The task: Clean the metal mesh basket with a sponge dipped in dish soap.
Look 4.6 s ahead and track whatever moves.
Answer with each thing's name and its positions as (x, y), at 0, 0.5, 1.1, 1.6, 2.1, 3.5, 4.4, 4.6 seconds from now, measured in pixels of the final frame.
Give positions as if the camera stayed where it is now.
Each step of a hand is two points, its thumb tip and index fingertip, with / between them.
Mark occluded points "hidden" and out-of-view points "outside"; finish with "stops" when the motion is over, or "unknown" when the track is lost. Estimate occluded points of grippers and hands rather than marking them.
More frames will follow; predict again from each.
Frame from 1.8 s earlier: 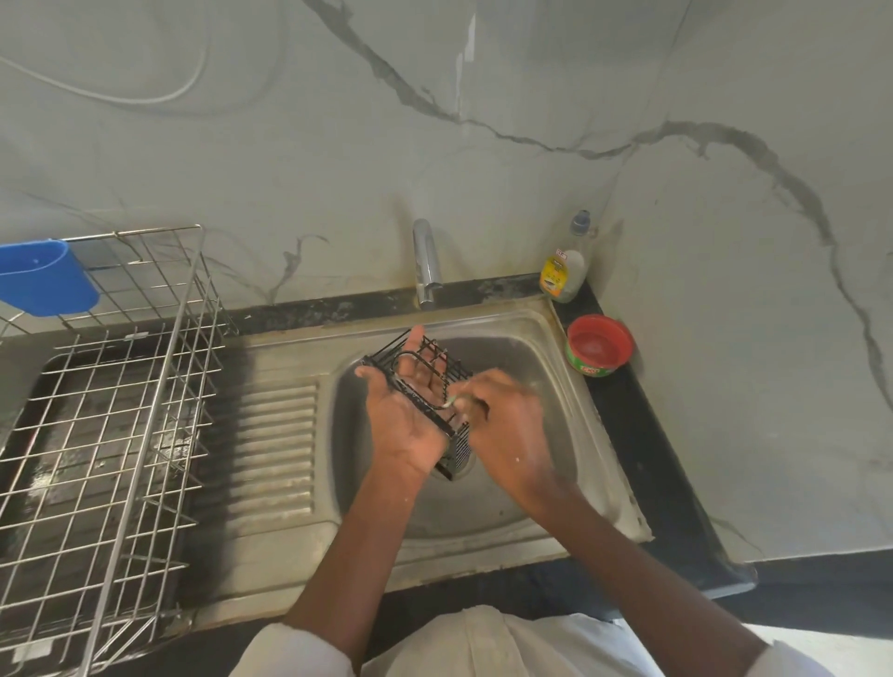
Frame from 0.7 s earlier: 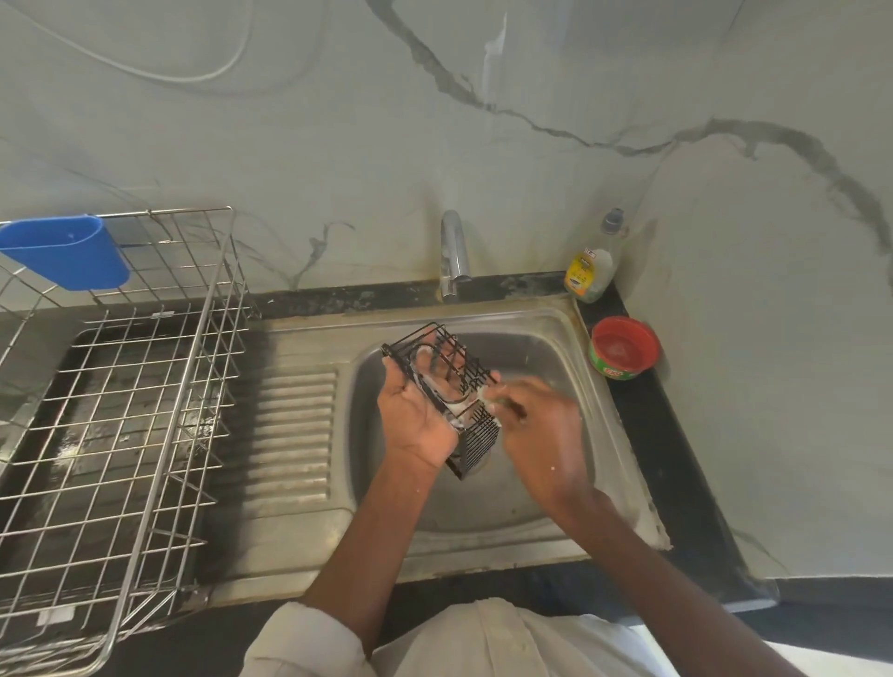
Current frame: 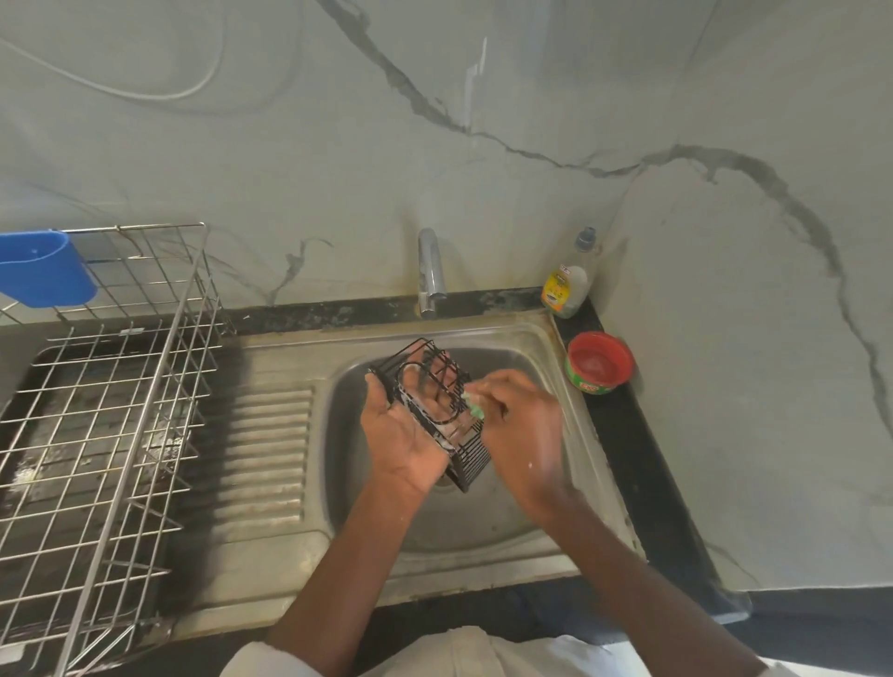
black wire mesh basket: (434, 405) (428, 405) (425, 415) (420, 419) (430, 403) (434, 411) (395, 421) (389, 393)
small green sponge: (474, 408) (460, 409) (411, 379) (403, 362) (463, 352) (446, 369) (417, 459) (402, 445)
left hand: (376, 370)/(425, 368) (373, 368)/(437, 359) (422, 375)/(455, 373) (429, 379)/(463, 376) (397, 365)/(443, 353) (383, 365)/(453, 357) (328, 397)/(379, 384) (341, 390)/(404, 387)
right hand: (482, 399)/(468, 392) (466, 390)/(451, 386) (432, 370)/(407, 362) (426, 347)/(404, 341) (468, 359)/(452, 352) (463, 385)/(441, 369) (443, 452)/(420, 445) (409, 431)/(390, 423)

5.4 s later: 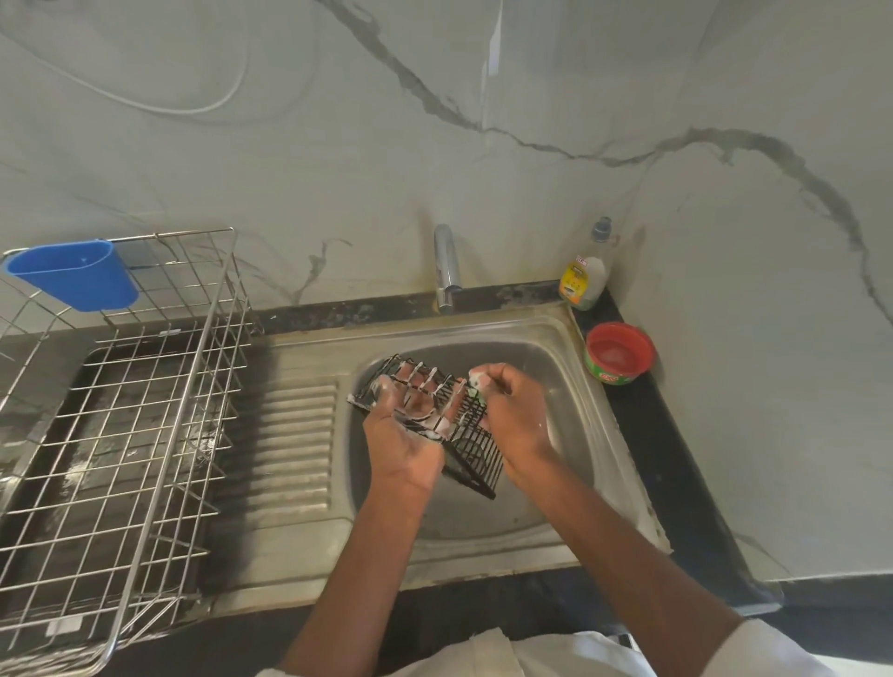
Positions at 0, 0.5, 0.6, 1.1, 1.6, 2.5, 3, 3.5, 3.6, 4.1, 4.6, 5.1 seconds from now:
black wire mesh basket: (438, 415) (405, 392) (427, 392) (449, 400) (430, 398) (439, 392) (464, 387) (513, 401) (495, 383) (470, 400) (457, 394) (474, 395)
small green sponge: (479, 384) (431, 398) (460, 415) (470, 416) (443, 392) (490, 407) (457, 413) (432, 365) (429, 400) (503, 372) (485, 416) (458, 430)
left hand: (397, 377)/(421, 368) (382, 378)/(431, 369) (378, 380)/(420, 365) (384, 390)/(428, 370) (384, 384)/(433, 375) (371, 383)/(403, 365) (385, 394)/(419, 366) (404, 387)/(441, 368) (396, 386)/(430, 365) (394, 394)/(423, 369) (377, 400)/(407, 371) (385, 400)/(421, 379)
right hand: (484, 378)/(471, 373) (447, 397)/(436, 389) (467, 410)/(453, 404) (470, 417)/(452, 408) (454, 398)/(442, 390) (496, 405)/(478, 396) (470, 407)/(452, 402) (442, 377)/(422, 374) (449, 401)/(431, 399) (522, 378)/(501, 365) (506, 408)/(487, 397) (500, 418)/(472, 411)

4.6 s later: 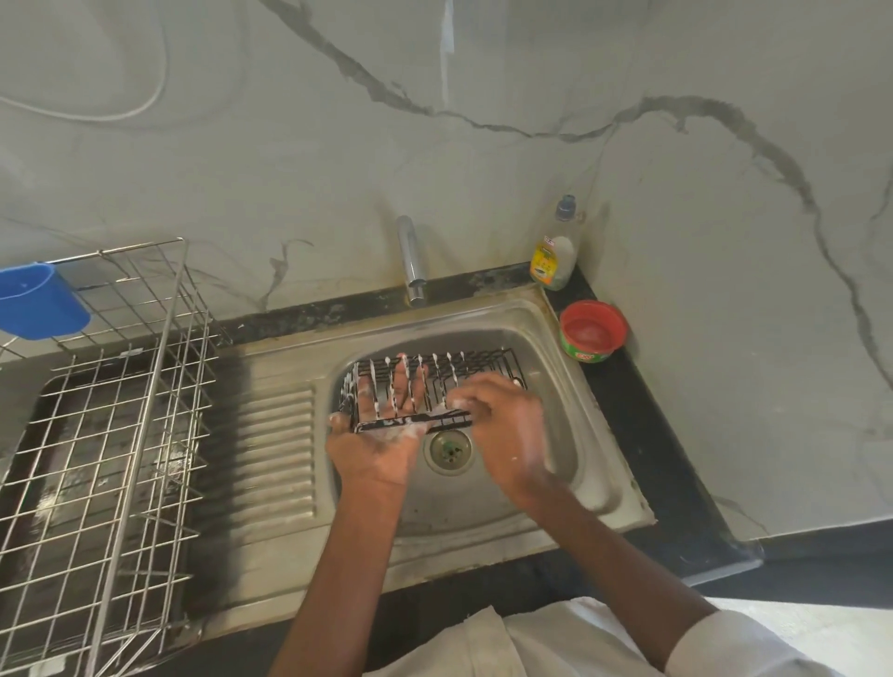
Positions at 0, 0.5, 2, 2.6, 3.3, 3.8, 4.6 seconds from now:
black wire mesh basket: (431, 389) (449, 389) (432, 418) (429, 378) (430, 401) (421, 375) (412, 395)
small green sponge: (460, 409) (435, 426) (481, 400) (439, 408) (471, 404) (427, 420) (431, 442)
left hand: (350, 404)/(378, 371) (359, 402)/(394, 377) (354, 364)/(414, 357) (378, 373)/(444, 355) (364, 379)/(442, 365) (358, 376)/(433, 371) (356, 386)/(427, 385)
right hand: (481, 399)/(460, 390) (475, 410)/(446, 406) (489, 391)/(483, 391) (469, 406)/(450, 398) (481, 400)/(455, 397) (437, 409)/(412, 409) (440, 423)/(415, 429)

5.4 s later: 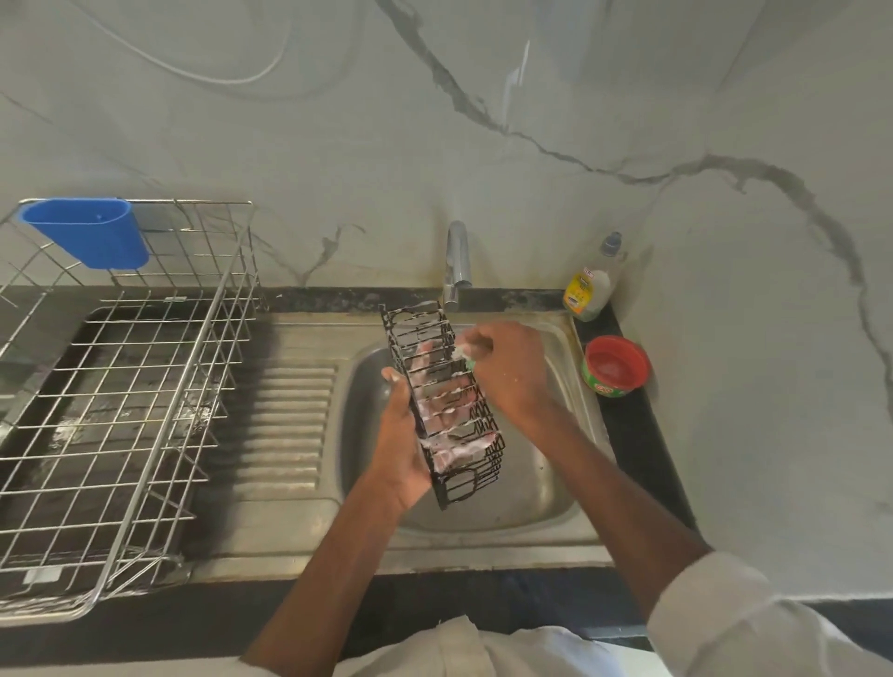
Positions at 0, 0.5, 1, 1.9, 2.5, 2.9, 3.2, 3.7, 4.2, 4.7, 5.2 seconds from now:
black wire mesh basket: (444, 401) (431, 393) (425, 383) (430, 388) (429, 364) (427, 389) (455, 399) (457, 391) (458, 364) (452, 398) (450, 400)
small green sponge: (465, 357) (470, 420) (434, 441) (454, 402) (409, 395) (428, 379) (475, 355) (464, 343) (435, 390) (450, 374) (456, 367)
left hand: (392, 367)/(456, 367) (390, 362)/(457, 365) (384, 363)/(452, 371) (385, 362)/(463, 368) (376, 353)/(454, 374) (390, 350)/(471, 367) (396, 341)/(476, 356) (406, 340)/(480, 354) (395, 340)/(467, 357) (395, 348)/(475, 365) (382, 344)/(456, 355)
right hand: (475, 340)/(463, 332) (495, 430)/(465, 409) (449, 430)/(428, 428) (482, 395)/(459, 382) (433, 397)/(412, 392) (461, 377)/(438, 365) (479, 371)/(457, 353) (479, 347)/(456, 334) (450, 387)/(434, 385) (472, 374)/(453, 357) (477, 369)/(457, 358)

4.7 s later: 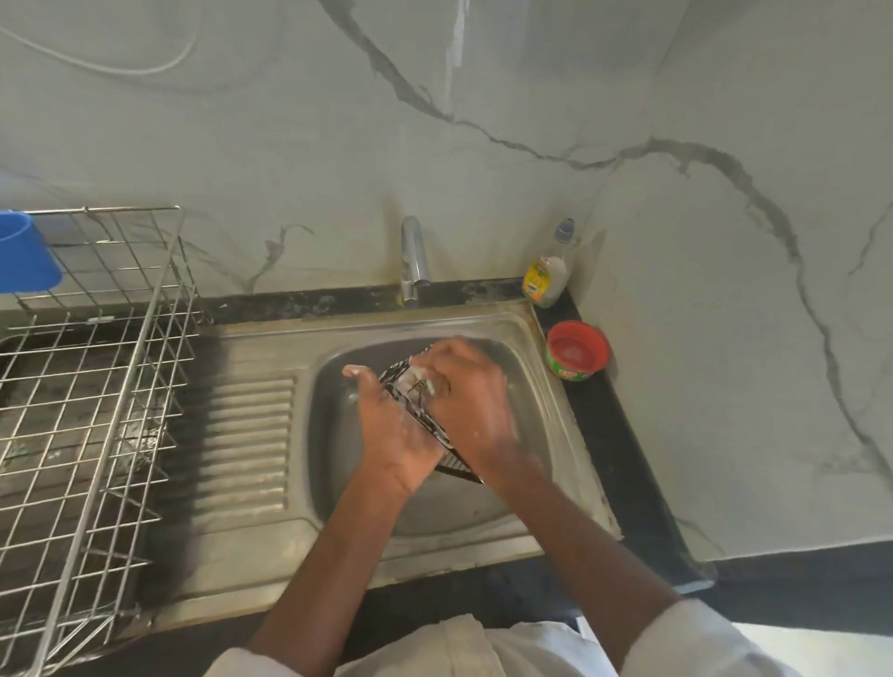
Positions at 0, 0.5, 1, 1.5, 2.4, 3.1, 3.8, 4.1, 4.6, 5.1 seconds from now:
black wire mesh basket: (421, 405) (419, 406) (423, 406) (425, 420) (418, 405) (398, 389) (396, 398) (387, 398) (376, 380) (411, 402)
small green sponge: (417, 380) (423, 372) (457, 388) (457, 373) (415, 390) (421, 418) (423, 374) (409, 421) (387, 412) (422, 366)
left hand: (357, 358)/(442, 368) (342, 354)/(422, 358) (339, 356)/(411, 360) (349, 363)/(404, 353) (349, 356)/(404, 354) (333, 371)/(389, 351) (328, 368)/(403, 359) (323, 367)/(397, 359) (323, 362)/(397, 370) (357, 363)/(431, 363)
right hand: (440, 378)/(420, 362) (445, 372)/(423, 363) (461, 386)/(453, 374) (461, 377)/(456, 361) (432, 396)/(406, 389) (443, 414)/(424, 405) (439, 374)/(416, 361) (431, 420)/(410, 412) (394, 405)/(376, 401) (428, 360)/(410, 353)

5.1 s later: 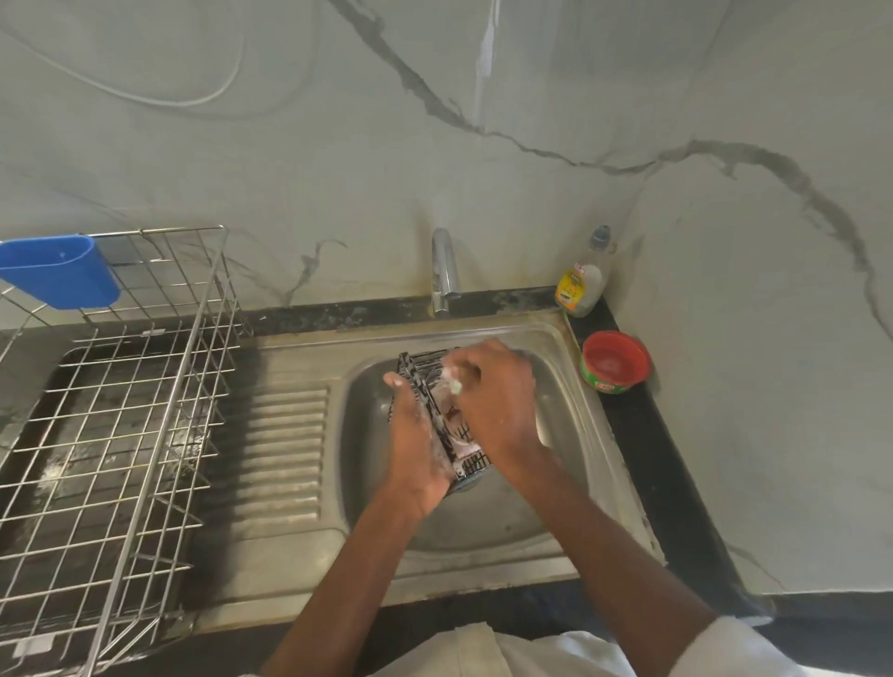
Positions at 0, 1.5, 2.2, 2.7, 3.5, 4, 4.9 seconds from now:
black wire mesh basket: (441, 416) (435, 405) (474, 396) (464, 417) (456, 401) (492, 408) (451, 388)
small green sponge: (452, 380) (472, 376) (423, 405) (445, 364) (445, 381) (442, 360) (512, 405)
left hand: (388, 376)/(461, 376) (399, 382)/(450, 376) (397, 402)/(431, 388) (419, 400)/(460, 390) (401, 387)/(439, 367) (409, 397)/(443, 394) (368, 395)/(402, 367)
right hand: (458, 374)/(440, 366) (481, 375)/(470, 369) (442, 406)/(420, 391) (459, 367)/(437, 359) (477, 390)/(454, 378) (465, 364)/(439, 349) (524, 417)/(500, 397)

